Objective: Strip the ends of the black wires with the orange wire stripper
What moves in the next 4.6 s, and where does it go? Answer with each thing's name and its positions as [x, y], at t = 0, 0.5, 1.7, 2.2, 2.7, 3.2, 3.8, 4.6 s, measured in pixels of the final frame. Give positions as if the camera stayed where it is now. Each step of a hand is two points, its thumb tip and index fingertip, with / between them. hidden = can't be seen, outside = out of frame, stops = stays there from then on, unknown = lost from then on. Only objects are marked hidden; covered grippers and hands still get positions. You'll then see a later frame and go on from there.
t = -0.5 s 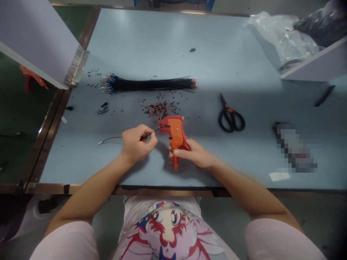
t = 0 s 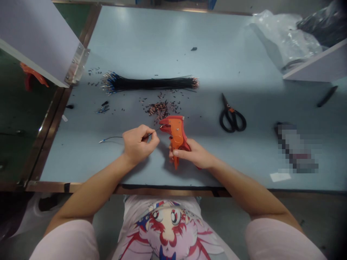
orange wire stripper: [176, 133] [174, 136] [182, 136] [181, 136] [181, 134] [200, 118] [179, 131] [182, 137]
single black wire: [130, 136] [130, 138] [136, 137] [135, 137] [135, 136] [120, 132] [135, 136] [146, 148]
left hand: [154, 133]/[153, 137] [155, 134]/[153, 137] [156, 133]/[158, 131] [155, 132]/[158, 133] [155, 131]/[157, 133] [142, 118]/[142, 119] [157, 127]/[155, 127] [173, 140]/[173, 138]
right hand: [172, 153]/[171, 151] [170, 157]/[170, 154] [179, 156]/[175, 156] [177, 153]/[177, 154] [177, 145]/[182, 153] [197, 125]/[193, 131] [179, 145]/[172, 145] [182, 151]/[177, 155]

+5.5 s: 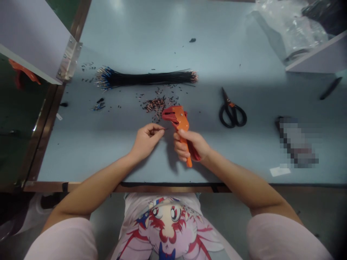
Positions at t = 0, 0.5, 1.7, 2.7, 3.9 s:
orange wire stripper: [182, 125] [184, 121] [179, 132] [179, 133] [178, 128]
single black wire: [141, 142] [133, 136] [132, 135] [133, 134] [131, 131]
left hand: [164, 131]/[164, 130] [154, 124]/[157, 123] [154, 127]/[156, 128] [153, 129]/[155, 130] [153, 125]/[152, 124]
right hand: [179, 130]/[179, 140] [182, 128]/[176, 134] [175, 149]/[173, 152] [171, 149]/[177, 155] [177, 144]/[172, 143]

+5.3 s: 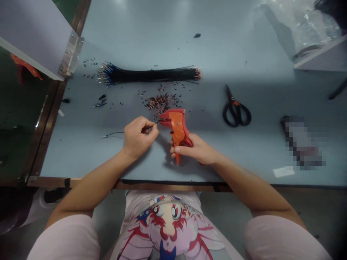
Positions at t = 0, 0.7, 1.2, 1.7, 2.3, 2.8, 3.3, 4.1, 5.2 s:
orange wire stripper: [178, 129] [182, 131] [182, 132] [183, 132] [185, 126] [178, 128] [173, 129] [180, 130] [183, 132]
single black wire: [133, 131] [135, 131] [136, 131] [139, 131] [136, 127] [131, 123] [132, 123] [141, 127] [149, 138]
left hand: [154, 126]/[152, 130] [155, 127]/[158, 127] [155, 127]/[157, 128] [155, 127]/[158, 127] [154, 124]/[155, 124] [149, 118]/[150, 117] [150, 117]/[150, 119] [157, 122]/[158, 123] [174, 136]/[173, 134]
right hand: [173, 150]/[172, 144] [183, 152]/[174, 150] [178, 150]/[175, 151] [175, 151]/[182, 157] [181, 134]/[187, 144] [176, 141]/[174, 143] [173, 134]/[169, 138] [179, 146]/[172, 141] [182, 145]/[177, 147]

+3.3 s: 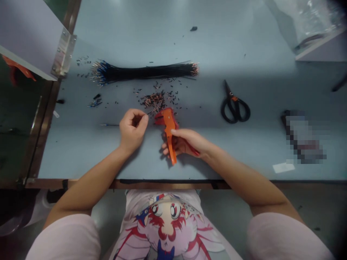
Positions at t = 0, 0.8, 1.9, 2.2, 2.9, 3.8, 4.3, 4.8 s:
orange wire stripper: [170, 127] [176, 128] [178, 131] [178, 131] [176, 128] [187, 114] [176, 121] [180, 122]
single black wire: [127, 123] [136, 126] [144, 138] [144, 138] [142, 138] [131, 130] [131, 125] [132, 122]
left hand: [146, 116]/[145, 118] [152, 121]/[153, 121] [169, 135]/[169, 133] [170, 134]/[170, 133] [169, 132]/[167, 132] [152, 122]/[154, 122] [151, 118]/[151, 117] [150, 119]/[150, 116]
right hand: [170, 132]/[166, 137] [174, 145]/[168, 140] [178, 144]/[173, 146] [177, 142]/[173, 145] [172, 137]/[176, 146] [184, 120]/[179, 123] [175, 144]/[168, 131] [176, 142]/[172, 136]

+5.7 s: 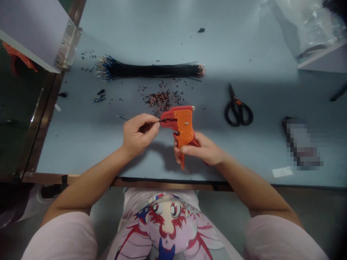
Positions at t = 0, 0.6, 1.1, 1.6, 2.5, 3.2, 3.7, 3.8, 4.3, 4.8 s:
orange wire stripper: [185, 129] [184, 130] [184, 127] [188, 119] [175, 133] [183, 126] [182, 128] stops
single black wire: [142, 126] [142, 127] [142, 126] [137, 121] [135, 121] [139, 122] [142, 123] [142, 123] [143, 125] [144, 127]
left hand: [158, 124]/[158, 124] [156, 124]/[159, 125] [156, 124]/[158, 125] [153, 118]/[154, 119] [152, 117]/[153, 118] [155, 120]/[156, 120] [156, 121]/[158, 121] [156, 122]/[159, 121] [157, 122]/[159, 124] [156, 125]/[158, 127]
right hand: [181, 150]/[177, 146] [178, 147]/[180, 151] [177, 142]/[184, 150] [184, 132]/[182, 132] [179, 142]/[172, 142] [181, 147]/[176, 140] [179, 150]/[175, 144] [178, 150]/[175, 144] [178, 148]/[175, 145] [177, 147]/[180, 153]

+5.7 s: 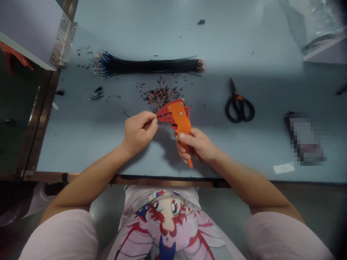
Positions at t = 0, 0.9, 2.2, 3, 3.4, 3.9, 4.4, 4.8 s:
orange wire stripper: [182, 123] [191, 114] [182, 122] [180, 123] [183, 125] stops
single black wire: [142, 123] [130, 113] [129, 117] [136, 120] [144, 125] [147, 127] stops
left hand: [155, 120]/[156, 124] [147, 111]/[147, 112] [149, 112]/[149, 111] [154, 116]/[154, 114] [163, 124]/[165, 124] [169, 129]/[173, 129] stops
right hand: [177, 135]/[181, 143] [189, 122]/[184, 126] [181, 131]/[176, 130] [178, 137]/[172, 135] [184, 136]/[175, 134] [183, 137]/[175, 139] [183, 135]/[176, 140] [181, 135]/[176, 141]

